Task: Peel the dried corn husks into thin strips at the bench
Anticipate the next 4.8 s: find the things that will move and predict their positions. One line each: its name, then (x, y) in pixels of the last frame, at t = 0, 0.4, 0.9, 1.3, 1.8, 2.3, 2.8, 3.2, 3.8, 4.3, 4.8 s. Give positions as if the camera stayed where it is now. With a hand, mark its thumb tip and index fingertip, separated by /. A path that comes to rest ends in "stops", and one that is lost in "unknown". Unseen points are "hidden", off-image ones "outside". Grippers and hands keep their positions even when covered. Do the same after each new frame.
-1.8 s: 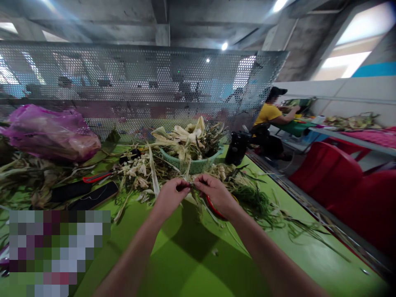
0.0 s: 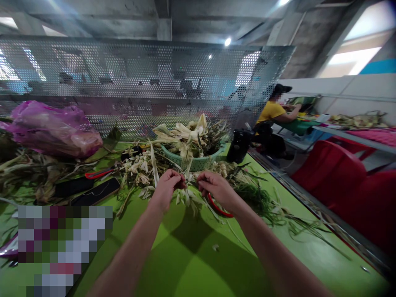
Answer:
red and yellow handled scissors: (210, 200) (210, 200) (210, 200) (210, 200) (210, 200) (210, 200) (210, 200) (210, 200) (211, 196) (216, 191) (228, 195)
small dried corn husk piece: (189, 181) (189, 178) (193, 176) (193, 179) (192, 180) (193, 179) (191, 180) (194, 178) (183, 174) (177, 173) (175, 172)
left hand: (182, 177)/(180, 179) (184, 175)/(184, 177) (188, 174)/(186, 170) (196, 183)/(191, 181) (193, 184)/(189, 185) (191, 181)/(194, 179) (195, 184)/(198, 184) (195, 183)/(196, 183) (187, 176)/(186, 176) (182, 173)/(182, 172) (177, 171)/(178, 171)
right hand: (200, 182)/(198, 183) (193, 182)/(192, 183) (198, 178)/(197, 178) (199, 177)/(197, 177) (197, 181)/(197, 182) (200, 179)/(201, 175) (199, 182)/(195, 179) (201, 177)/(200, 177) (224, 197)/(220, 191) (227, 198)/(220, 185) (222, 206)/(220, 184)

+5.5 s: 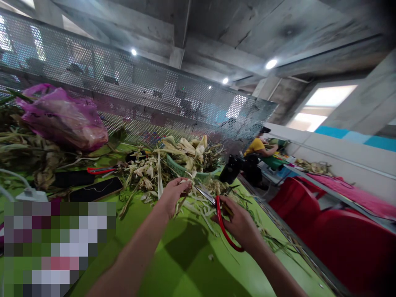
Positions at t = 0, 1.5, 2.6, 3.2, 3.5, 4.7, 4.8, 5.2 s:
small dried corn husk piece: (189, 182) (192, 183) (203, 188) (204, 190) (205, 191) (205, 193) (200, 193) (197, 186)
left hand: (191, 183)/(190, 183) (196, 184)/(194, 185) (200, 185)/(201, 191) (207, 193)/(201, 193) (206, 195)/(204, 192) (204, 195)/(203, 197) (203, 194)/(201, 196) (199, 188)/(197, 189)
right hand: (216, 214)/(215, 200) (220, 208)/(218, 200) (208, 190)/(207, 189) (207, 194)/(206, 195) (210, 192)/(209, 188) (211, 193)/(212, 190) (215, 191)/(214, 186) (228, 227)/(219, 214)

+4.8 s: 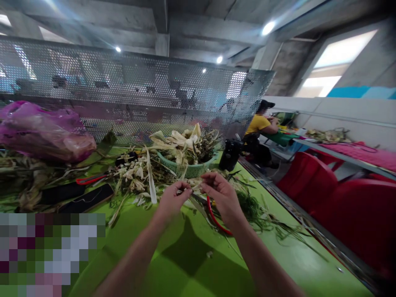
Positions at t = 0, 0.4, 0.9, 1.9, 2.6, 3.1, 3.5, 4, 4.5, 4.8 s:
red and yellow handled scissors: (210, 210) (210, 208) (225, 205) (206, 209) (207, 208) (205, 207) (210, 200) (209, 191) (203, 193) (206, 193)
small dried corn husk piece: (189, 188) (184, 182) (179, 178) (181, 181) (182, 180) (181, 180) (181, 181) (189, 187) (193, 194) (185, 185)
left hand: (192, 189)/(191, 192) (186, 184)/(185, 184) (180, 180)/(179, 180) (184, 184)/(182, 184) (182, 182)/(180, 183) (183, 184)/(181, 184) (183, 183)/(182, 183) (188, 194)/(190, 184) (192, 203)/(195, 192) (187, 190)/(189, 187)
right hand: (203, 184)/(203, 178) (227, 219)/(218, 205) (228, 207)/(222, 191) (203, 210)/(196, 195) (204, 211)/(199, 192) (202, 210)/(196, 197) (206, 202)/(203, 194) (201, 192)/(207, 176) (196, 193)/(199, 177) (201, 194)/(203, 177)

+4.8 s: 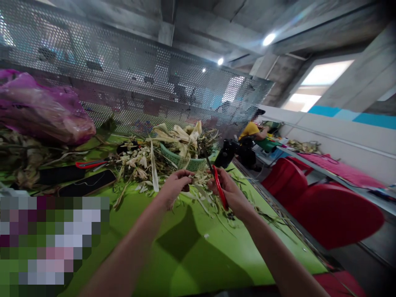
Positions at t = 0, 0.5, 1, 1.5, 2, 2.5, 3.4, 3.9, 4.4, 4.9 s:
red and yellow handled scissors: (217, 181) (214, 195) (213, 195) (215, 190) (206, 191) (206, 191) (212, 174) (223, 180) stops
small dried corn husk piece: (192, 175) (188, 170) (189, 171) (189, 170) (187, 169) (187, 170) (187, 168) (202, 178) stops
left hand: (193, 179)/(195, 177) (193, 173)/(190, 175) (192, 173)/(190, 175) (192, 172)/(189, 173) (188, 172)/(186, 173) (189, 172)/(187, 173) (188, 171)/(182, 164) (202, 183)/(201, 179) (201, 187)/(205, 186) (200, 181)/(196, 185)
right hand: (207, 183)/(208, 169) (204, 195)/(201, 183) (201, 195)/(200, 191) (206, 193)/(203, 185) (199, 196)/(201, 183) (199, 193)/(201, 188) (201, 180)/(205, 169) (209, 182)/(216, 174) stops

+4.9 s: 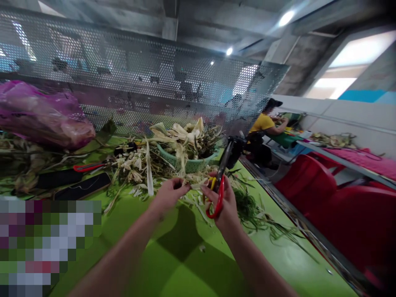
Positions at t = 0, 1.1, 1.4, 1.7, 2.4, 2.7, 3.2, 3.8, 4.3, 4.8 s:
red and yellow handled scissors: (218, 184) (214, 203) (213, 202) (214, 203) (204, 181) (195, 169) (195, 176) (203, 187) (194, 195) (195, 194)
small dried corn husk piece: (194, 184) (175, 173) (175, 173) (175, 174) (169, 173) (177, 173) (184, 179) (170, 165) (173, 169) (174, 169)
left hand: (193, 186)/(189, 189) (180, 177)/(181, 177) (180, 178)/(181, 179) (180, 178)/(180, 180) (175, 172)/(171, 170) (177, 172)/(173, 171) (180, 182)/(182, 177) (170, 168)/(165, 168) (176, 174)/(171, 171) (177, 175)/(173, 172)
right hand: (204, 187)/(213, 176) (206, 212)/(204, 207) (206, 215)/(205, 209) (206, 215)/(206, 210) (192, 190)/(196, 178) (182, 177)/(190, 164) (184, 185)/(186, 169) (193, 191)/(192, 176) (185, 196)/(181, 187) (187, 195)/(184, 184)

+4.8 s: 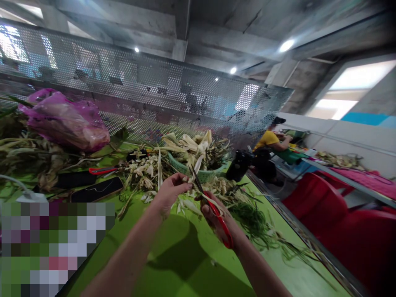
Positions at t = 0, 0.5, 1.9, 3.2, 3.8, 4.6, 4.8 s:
red and yellow handled scissors: (210, 205) (210, 205) (210, 221) stops
small dried corn husk piece: (189, 179) (188, 179) (193, 184) (196, 189) stops
left hand: (193, 185)/(188, 182) (192, 184)/(187, 181) (196, 187)/(192, 188) (198, 189)/(194, 193) (201, 191)/(196, 197) (197, 188)/(193, 189) (196, 187)/(190, 189)
right hand: (203, 206)/(197, 194) (202, 204)/(197, 195) (198, 193)/(196, 190) (203, 196)/(201, 192) (201, 197)/(200, 198) (199, 197)/(199, 200) (198, 197)/(198, 199)

